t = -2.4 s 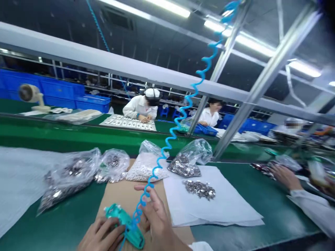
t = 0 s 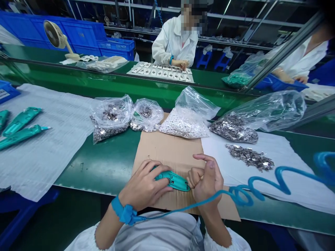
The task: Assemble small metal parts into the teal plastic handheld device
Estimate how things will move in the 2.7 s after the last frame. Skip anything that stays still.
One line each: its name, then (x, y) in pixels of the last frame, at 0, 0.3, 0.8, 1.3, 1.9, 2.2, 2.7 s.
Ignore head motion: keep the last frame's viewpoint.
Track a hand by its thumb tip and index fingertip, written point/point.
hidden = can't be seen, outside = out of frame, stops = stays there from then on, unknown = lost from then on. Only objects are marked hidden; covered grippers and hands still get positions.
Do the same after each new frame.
small wooden stick tool: (199, 178) (200, 179) (199, 180) (198, 180) (203, 183) (206, 185) (201, 183)
left hand: (170, 185)/(168, 185) (172, 186)/(166, 186) (173, 188)/(167, 185) (173, 188)/(168, 184) (173, 189)/(167, 185) (172, 190)/(173, 180) (172, 189)/(173, 179)
right hand: (206, 160)/(194, 159) (209, 159)/(195, 161) (213, 161)/(200, 163) (216, 163)/(202, 163) (204, 159)/(193, 164) (223, 168)/(211, 169) (211, 166)/(199, 168)

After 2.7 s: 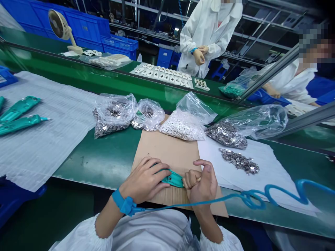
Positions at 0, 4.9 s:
teal plastic device housing: (169, 178) (178, 172)
small wooden stick tool: (197, 180) (254, 203)
left hand: (170, 186)/(171, 176) (186, 172)/(180, 163)
right hand: (207, 165)/(195, 167) (238, 189)/(228, 187)

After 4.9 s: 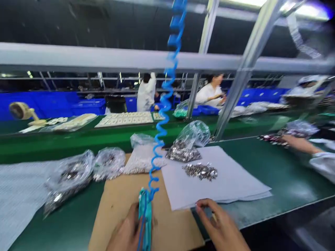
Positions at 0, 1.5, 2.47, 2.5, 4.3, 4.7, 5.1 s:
small wooden stick tool: (214, 218) (169, 218) (166, 217) (166, 217) (170, 211) stops
left hand: (151, 214)/(148, 205) (151, 224)/(149, 205) (149, 225)/(150, 207) (149, 225)/(150, 207) (149, 226)/(147, 204) stops
right hand: (196, 209)/(194, 211) (152, 210)/(152, 211) (148, 211)/(152, 213) (148, 210)/(152, 213) (153, 212)/(156, 213) (153, 213)/(156, 214) (156, 214)/(157, 216)

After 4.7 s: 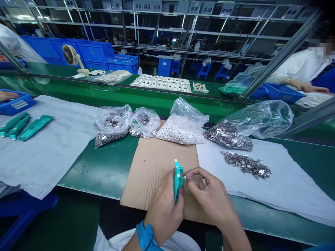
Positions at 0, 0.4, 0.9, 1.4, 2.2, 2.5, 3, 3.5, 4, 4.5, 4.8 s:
left hand: (182, 188)/(183, 169) (181, 189)/(185, 169) (183, 190)/(186, 169) (183, 191)/(187, 168) (183, 190)/(185, 169) (183, 190)/(185, 168) (184, 191)/(186, 168) (185, 193)/(192, 174) (185, 192)/(193, 175) (185, 189)/(190, 175) (184, 188)/(188, 172)
right hand: (187, 179)/(188, 180) (189, 180)/(190, 182) (190, 181)/(189, 183) (186, 179)/(186, 176) (183, 174)/(182, 175) (184, 175)/(182, 178) unknown

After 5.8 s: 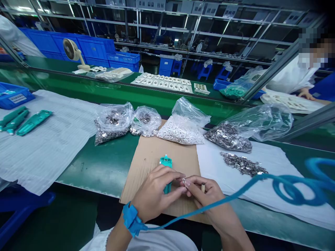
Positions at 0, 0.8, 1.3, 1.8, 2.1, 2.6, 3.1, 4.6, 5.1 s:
teal plastic device housing: (166, 180) (165, 183) (169, 174) (169, 172) (171, 171) (172, 172) (174, 174) stops
small wooden stick tool: (203, 190) (201, 186) (197, 180) (196, 181) (194, 180) (195, 181) (201, 180) (203, 185) (199, 188)
small metal contact part: (184, 181) (182, 175) (178, 167) (178, 167) (177, 167) (178, 167) (182, 170) (182, 168) hidden
left hand: (185, 188)/(187, 182) (165, 170)/(163, 160) (169, 171)/(170, 170) (169, 169)/(175, 167) (171, 171)/(176, 165) (170, 175)/(176, 163) (174, 176)/(181, 164) (174, 179)/(180, 162) (173, 178)/(178, 162)
right hand: (183, 180)/(186, 194) (180, 175)/(178, 178) (178, 170)/(174, 171) (177, 168)/(174, 171) (176, 167)/(174, 170) (177, 168)/(174, 170) (180, 172)/(177, 174) (182, 170)/(183, 174) (184, 172)/(180, 170)

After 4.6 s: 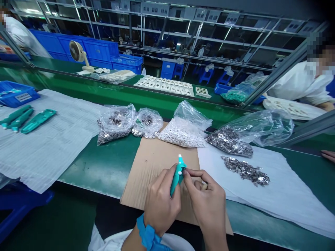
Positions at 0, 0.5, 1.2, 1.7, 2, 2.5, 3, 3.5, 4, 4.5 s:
small wooden stick tool: (204, 188) (200, 190) (198, 190) (198, 190) (204, 185) (204, 184) (200, 186) (206, 188) (205, 190) (209, 191)
right hand: (184, 172)/(184, 176) (185, 175)/(181, 172) (185, 174)/(180, 171) (184, 175)/(179, 171) (183, 170)/(185, 167) (182, 172)/(182, 172) (185, 170)/(178, 172) (187, 172)/(181, 175) (185, 173)/(184, 178) (186, 175)/(189, 174)

